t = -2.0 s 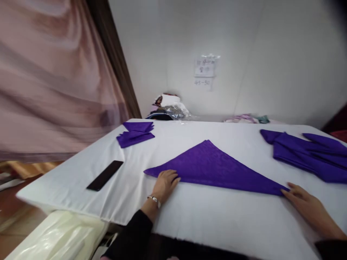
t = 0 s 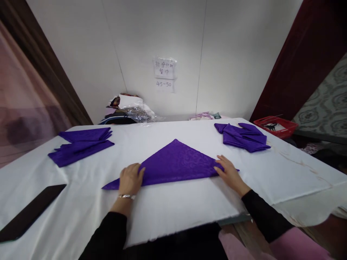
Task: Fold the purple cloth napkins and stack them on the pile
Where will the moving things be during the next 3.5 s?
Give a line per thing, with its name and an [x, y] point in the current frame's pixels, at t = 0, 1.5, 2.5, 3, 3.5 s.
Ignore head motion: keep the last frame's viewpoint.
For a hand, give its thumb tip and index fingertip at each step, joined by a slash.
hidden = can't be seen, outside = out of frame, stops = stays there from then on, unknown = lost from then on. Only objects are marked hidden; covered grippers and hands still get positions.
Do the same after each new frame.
purple cloth napkin: [176, 164] [162, 156] stops
left hand: [144, 169]/[141, 165] [163, 180]/[160, 168] [165, 180]/[161, 169] [159, 179]/[157, 169] [119, 179]/[111, 174]
right hand: [216, 168]/[213, 163] [174, 157]/[174, 149] [163, 173]/[160, 162] [163, 197]/[160, 179] [163, 197]/[159, 181]

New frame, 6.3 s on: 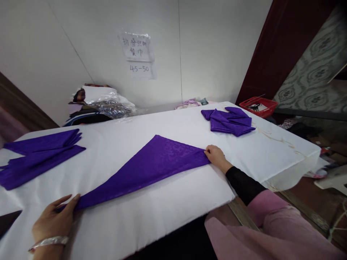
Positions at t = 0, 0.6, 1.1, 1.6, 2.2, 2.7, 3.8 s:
right hand: [206, 151]/[206, 153] [191, 149]/[192, 150] [178, 145]/[179, 147] [165, 141]/[167, 142] [162, 139]/[163, 141] [154, 144]/[154, 137] [163, 164]/[162, 152]

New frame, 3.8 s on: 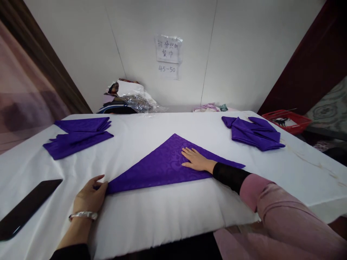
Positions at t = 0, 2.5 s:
purple cloth napkin: [171, 163] [180, 162]
left hand: [107, 180]/[104, 177] [181, 174]/[177, 161]

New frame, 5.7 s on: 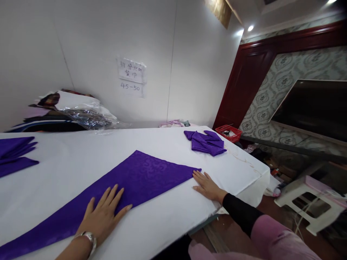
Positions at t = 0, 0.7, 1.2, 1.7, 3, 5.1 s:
purple cloth napkin: [133, 181] [133, 181] [133, 181] [133, 181] [138, 187] [128, 187]
left hand: [125, 207]/[122, 188] [79, 214]/[63, 208] [120, 207]/[109, 193] [86, 222]/[72, 210] outside unknown
right hand: [194, 188]/[192, 175] [201, 190]/[196, 177] unknown

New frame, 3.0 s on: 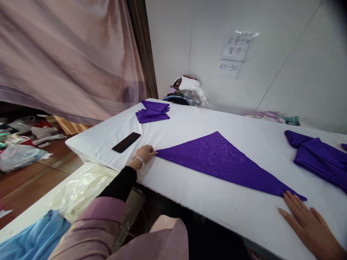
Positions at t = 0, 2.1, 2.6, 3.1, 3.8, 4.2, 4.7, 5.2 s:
purple cloth napkin: [220, 159] [204, 154] [205, 154] [216, 157] [255, 166] [242, 151] [240, 157] [240, 158]
right hand: [289, 221]/[277, 209] [312, 196]/[305, 191] [298, 191]/[293, 187] [213, 186]/[213, 168] [212, 147]/[218, 135] [235, 152]/[236, 146] [261, 168]/[261, 161] [275, 177]/[276, 170]

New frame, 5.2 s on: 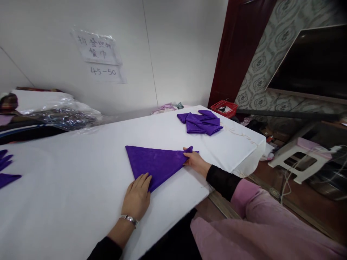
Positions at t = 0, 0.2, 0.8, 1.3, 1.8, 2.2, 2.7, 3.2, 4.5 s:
purple cloth napkin: [153, 163] [153, 164] [156, 163] [156, 162] [156, 162] [156, 163] [155, 163] [156, 166] [160, 174]
left hand: [145, 190]/[152, 177] [146, 188]/[154, 178] [152, 185]/[156, 175] [150, 186]/[156, 177] [150, 187]/[156, 178] [157, 188]/[158, 177] [146, 190]/[155, 182] [138, 193]/[146, 185] [168, 203]/[171, 185]
right hand: [183, 155]/[182, 148] [185, 154]/[185, 148] [193, 153]/[191, 146] [196, 153]/[193, 148] [196, 152]/[193, 148] [196, 153]/[193, 151] [197, 155]/[195, 155] [198, 161]/[196, 162] [207, 187]/[195, 178]

